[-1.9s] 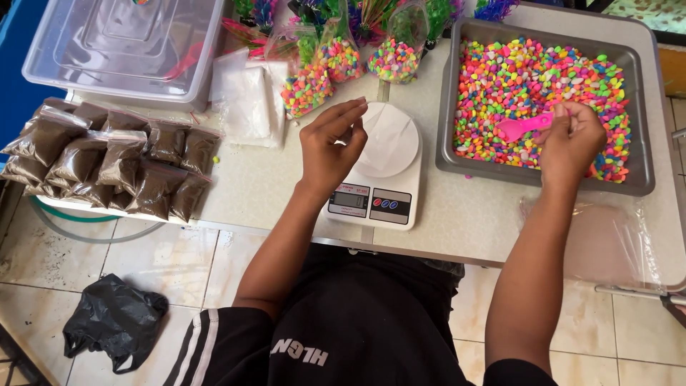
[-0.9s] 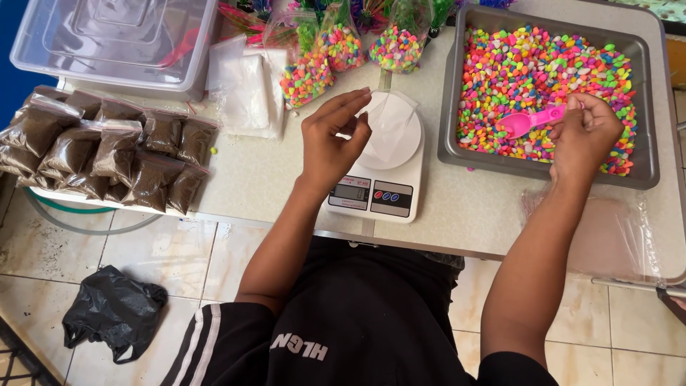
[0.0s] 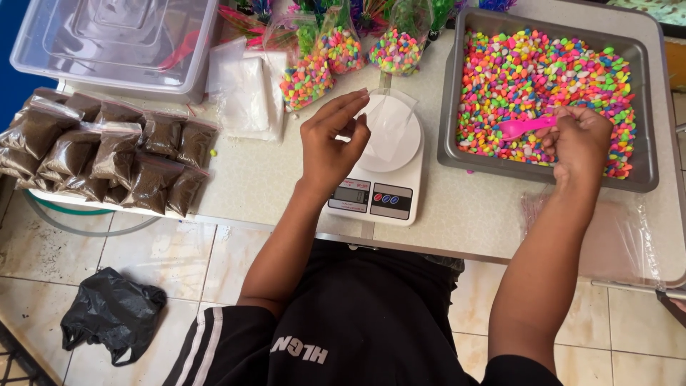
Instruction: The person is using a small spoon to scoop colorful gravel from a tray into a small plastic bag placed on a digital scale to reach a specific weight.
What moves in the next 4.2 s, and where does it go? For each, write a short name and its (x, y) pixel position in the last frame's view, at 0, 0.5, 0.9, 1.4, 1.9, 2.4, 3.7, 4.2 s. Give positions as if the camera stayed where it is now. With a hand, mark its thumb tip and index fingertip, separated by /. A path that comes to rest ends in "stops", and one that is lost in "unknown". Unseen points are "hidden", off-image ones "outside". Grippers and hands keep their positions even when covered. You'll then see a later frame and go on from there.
pink plastic spoon: (530, 125) (520, 126) (522, 123) (542, 110) (445, 109) (420, 107) (555, 129) (590, 139)
small clear plastic bag: (389, 120) (390, 122) (393, 122) (402, 112) (401, 110) (400, 114) (385, 129) (385, 129)
left hand: (361, 118)/(368, 100) (360, 118)/(369, 101) (364, 116)/(372, 98) (372, 113)/(381, 90) (374, 116)/(384, 90) (374, 113)/(383, 87) (316, 137)/(306, 128) (294, 142)/(292, 144)
right hand: (560, 115)/(551, 109) (546, 110)/(539, 111) (551, 109)/(544, 108) (577, 106)/(574, 105) (490, 93)/(481, 98) (436, 102)/(435, 95) (598, 133)/(593, 127) (637, 124)/(633, 127)

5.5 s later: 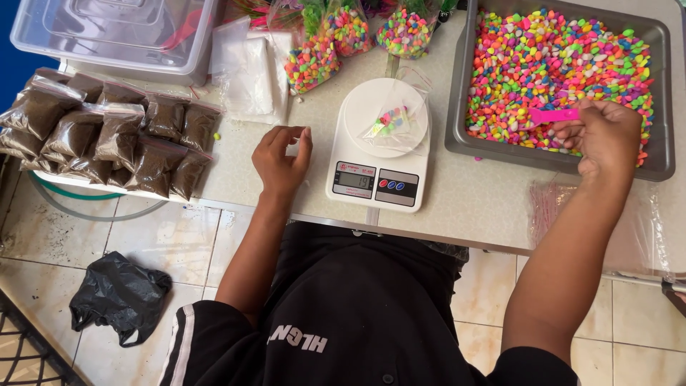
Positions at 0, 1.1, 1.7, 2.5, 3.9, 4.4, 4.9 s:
pink plastic spoon: (555, 116) (457, 109) (436, 109) (442, 99) (562, 106) (556, 109) (556, 109)
right hand: (581, 103)/(574, 106) (508, 100)/(500, 112) (455, 105)/(455, 104) (467, 113)/(467, 101) (601, 87)/(591, 89) (587, 99)/(576, 102) (586, 103)/(579, 103)

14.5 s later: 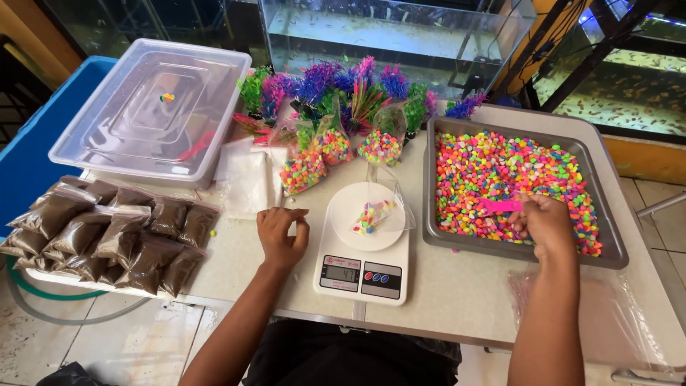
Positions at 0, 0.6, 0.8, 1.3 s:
pink plastic spoon: (502, 206) (503, 200) (498, 198) (439, 199)
right hand: (523, 199)/(513, 202) (531, 196)/(523, 195) (529, 199)/(524, 199) (480, 198)/(471, 194)

